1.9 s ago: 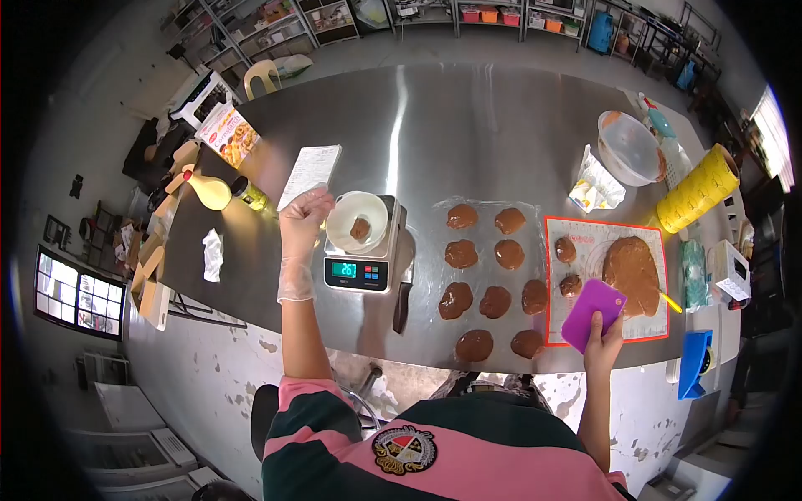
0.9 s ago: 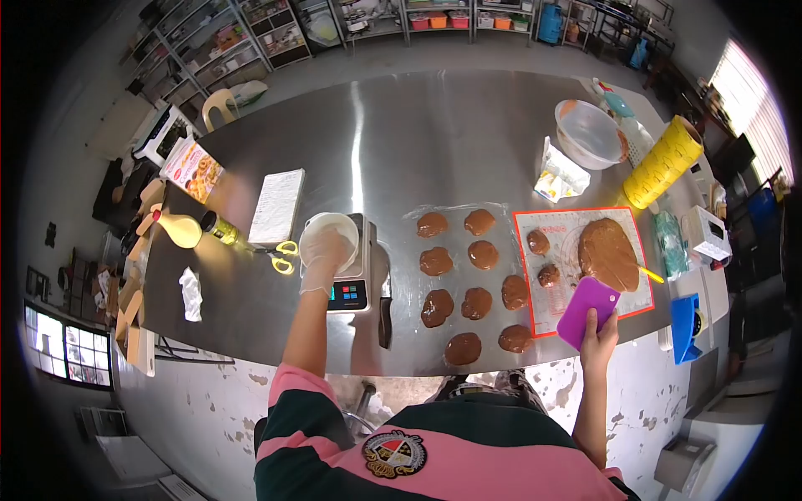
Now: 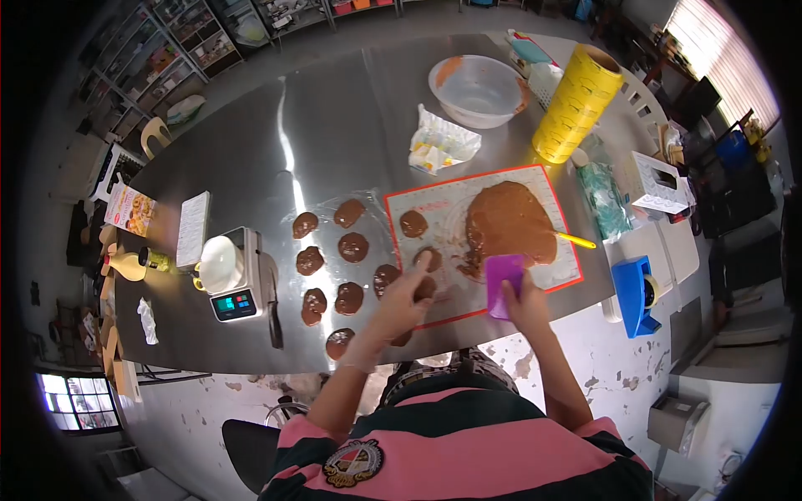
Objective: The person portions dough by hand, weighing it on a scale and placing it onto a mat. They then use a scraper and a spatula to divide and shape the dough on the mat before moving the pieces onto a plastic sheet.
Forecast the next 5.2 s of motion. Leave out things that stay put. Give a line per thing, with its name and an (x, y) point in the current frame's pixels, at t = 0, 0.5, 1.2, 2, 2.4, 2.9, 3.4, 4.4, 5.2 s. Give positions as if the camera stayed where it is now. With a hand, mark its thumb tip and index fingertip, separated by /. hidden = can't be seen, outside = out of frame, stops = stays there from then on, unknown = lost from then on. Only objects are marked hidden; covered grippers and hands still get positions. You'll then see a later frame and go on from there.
purple plastic dough scraper: (504, 284) (481, 277) (465, 266) (498, 262) (467, 289) (453, 310) (447, 315) (526, 272) (557, 254)
small brown dough piece: (425, 288) (457, 288) (455, 292) (255, 273) (226, 275) (226, 275) (277, 280) (434, 289) hidden
left hand: (424, 301)/(427, 256) (463, 304)/(453, 260) (465, 297)/(446, 257) (228, 268)/(242, 259) (173, 261)/(193, 252) (184, 254)/(192, 244) (231, 268)/(228, 260) (436, 308)/(451, 291) (475, 282)/(463, 259)
right hand: (506, 280)/(519, 272) (487, 282)/(494, 273) (470, 273)/(477, 266) (496, 257)/(500, 247) (467, 280)/(478, 271) (453, 303)/(467, 293) (450, 309)/(462, 303) (529, 265)/(536, 258) (559, 247)/(560, 238)

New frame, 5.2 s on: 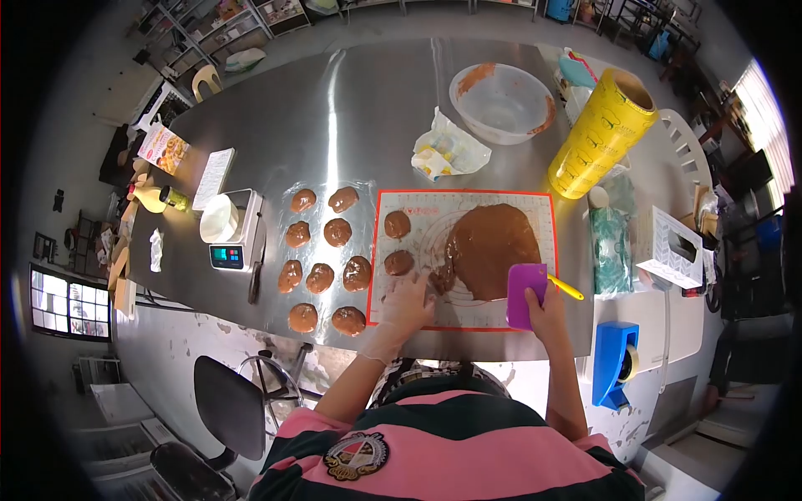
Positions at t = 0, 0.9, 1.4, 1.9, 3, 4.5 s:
purple plastic dough scraper: (526, 296) (520, 283) (530, 293) (525, 293) (454, 259) (444, 257)
left hand: (432, 298)/(427, 272) (449, 292)/(436, 267) (446, 290)/(426, 256) (397, 287)/(378, 262) (443, 289)/(441, 254) (433, 290)/(440, 265)
right hand: (530, 289)/(537, 280) (521, 277)/(529, 270) (532, 287)/(541, 276) (527, 286)/(536, 278) (456, 262)/(466, 258) (448, 255)/(459, 255)

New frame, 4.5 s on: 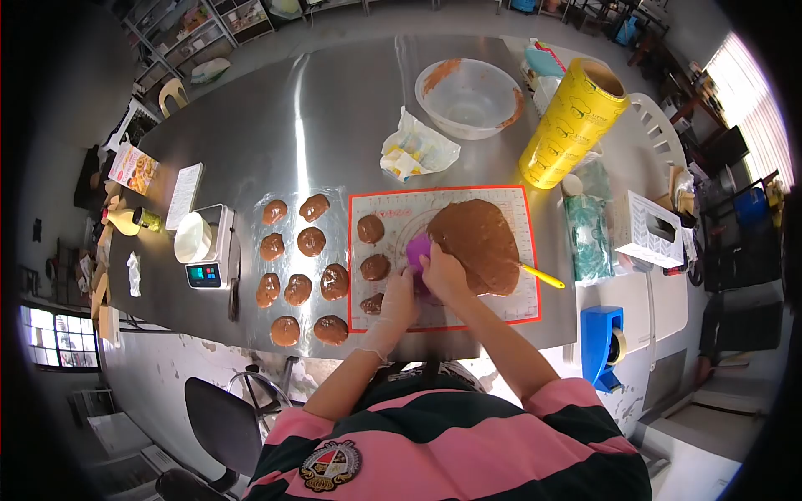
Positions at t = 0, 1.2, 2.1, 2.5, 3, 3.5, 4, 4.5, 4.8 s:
purple plastic dough scraper: (420, 258) (433, 248) (440, 266) (451, 268) (451, 265) (427, 272) (457, 242) (446, 273) (391, 291)
small brown dough piece: hidden (420, 276) (404, 278) (419, 280) (419, 283) (416, 288) (387, 258) (198, 238) (200, 246)
left hand: (412, 292)/(417, 267) (422, 287)/(415, 259) (421, 290)/(413, 256) (419, 295)/(416, 257) (423, 294)/(420, 261) (429, 297)/(423, 257) (383, 275)/(388, 242) (174, 240)/(179, 230) (158, 229)/(171, 222)
right hand: (424, 256)/(435, 255) (436, 242)/(446, 239) (440, 257)/(447, 255) (453, 267)/(463, 267) (454, 260)/(465, 260) (429, 278)/(438, 279) (458, 232)/(469, 236) (449, 264)/(455, 255) (393, 282)/(403, 275)

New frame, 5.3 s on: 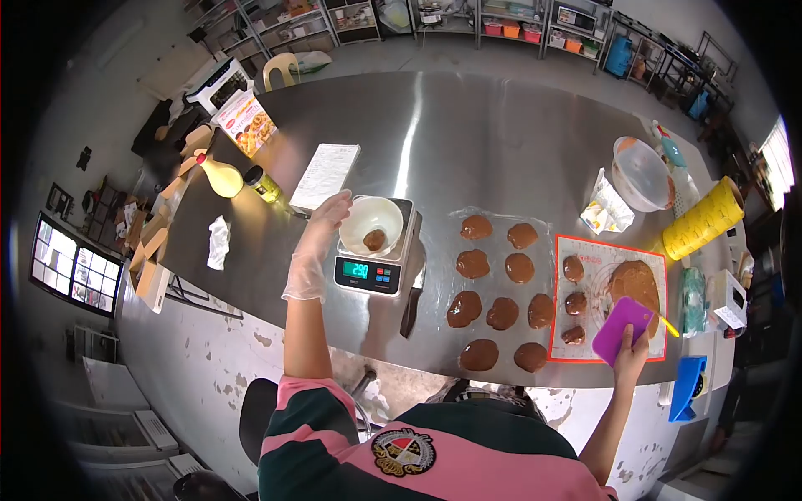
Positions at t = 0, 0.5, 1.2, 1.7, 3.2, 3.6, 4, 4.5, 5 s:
purple plastic dough scraper: (622, 331) (621, 336) (638, 338) (634, 332) (647, 315) (613, 333) (612, 346) (610, 351) (626, 359)
small brown dough piece: (373, 239) (417, 247) (495, 262) (608, 339) (396, 237) (372, 240) (372, 240) (364, 224) (357, 209)
left hand: (344, 201)/(348, 194) (381, 236)/(375, 229) (500, 273)/(510, 244) (613, 353)/(626, 313) (397, 227)/(401, 221) (338, 196)/(358, 191) (334, 200)/(344, 193) (375, 235)/(368, 228) (356, 214)/(360, 209)
right hand: (632, 324)/(635, 317) (632, 330)/(636, 324) (646, 333)/(650, 330) (637, 334)/(640, 335) (653, 308)/(652, 303) (620, 325)/(621, 322) (621, 338)/(623, 335) (619, 345)/(622, 343) (635, 353)/(635, 358)

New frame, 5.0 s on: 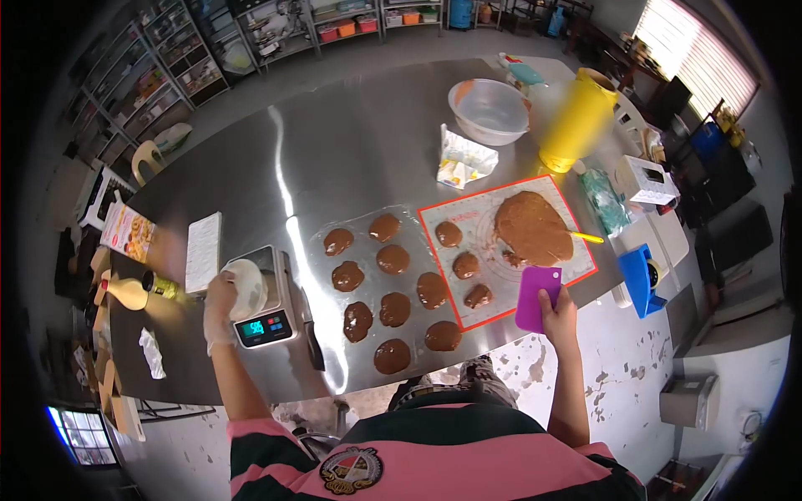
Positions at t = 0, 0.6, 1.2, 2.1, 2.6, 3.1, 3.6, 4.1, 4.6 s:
purple plastic dough scraper: (538, 298) (563, 262) (526, 202) (530, 243) (511, 236) (508, 232) (510, 247) (543, 258) (535, 266)
small brown dough piece: (227, 277) (475, 214) stops
small brown dough piece: hidden hidden hidden hidden (515, 255) (505, 259) (509, 262) (525, 270) (533, 282)
left hand: (227, 282)/(230, 275) (479, 218)/(482, 203) (509, 233)/(509, 209) (519, 265)/(525, 240) (517, 255)/(512, 230) (513, 272)/(513, 257) (509, 269)/(498, 243) (533, 295)/(512, 274) (529, 280)/(528, 263)
right hand: (544, 289)/(549, 292) (566, 256)/(569, 251) (526, 191)/(527, 190) (533, 244)/(538, 243) (515, 239)/(522, 239) (506, 225)/(508, 222) (512, 242)/(518, 243) (546, 251)/(550, 253) (538, 259)/(542, 260)

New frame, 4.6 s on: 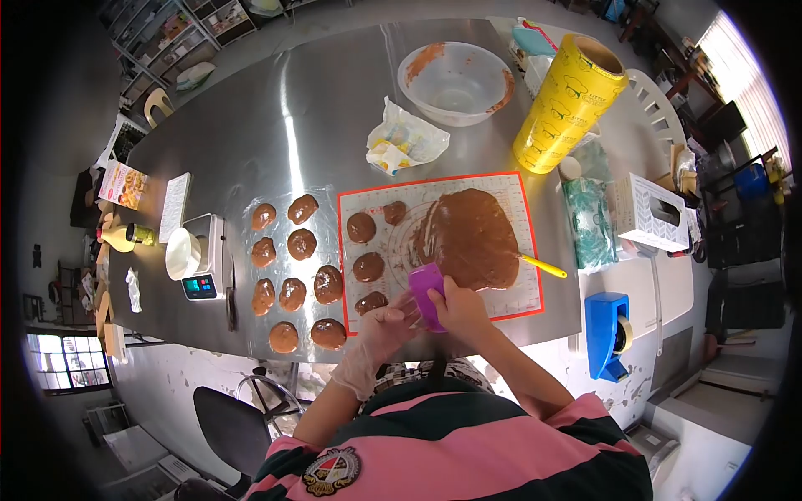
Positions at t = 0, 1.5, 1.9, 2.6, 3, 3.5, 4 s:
purple plastic dough scraper: (430, 296) (454, 280) (434, 284) (423, 276) (458, 267) (429, 289) (349, 322)
small brown dough piece: (415, 316) (428, 288) (418, 290) (412, 299) (415, 306) (279, 263) (174, 260)
left hand: (398, 317)/(422, 289) (403, 302)/(405, 280) (404, 303)/(399, 272) (429, 311)/(407, 274) (418, 315)/(415, 286) (263, 269)/(272, 259) (147, 242)/(169, 238)
right hand: (434, 289)/(447, 289) (458, 276)/(469, 278) (441, 287)/(452, 285) (425, 275)/(435, 271) (459, 262)/(465, 259) (430, 280)/(433, 268) (349, 315)/(360, 306)

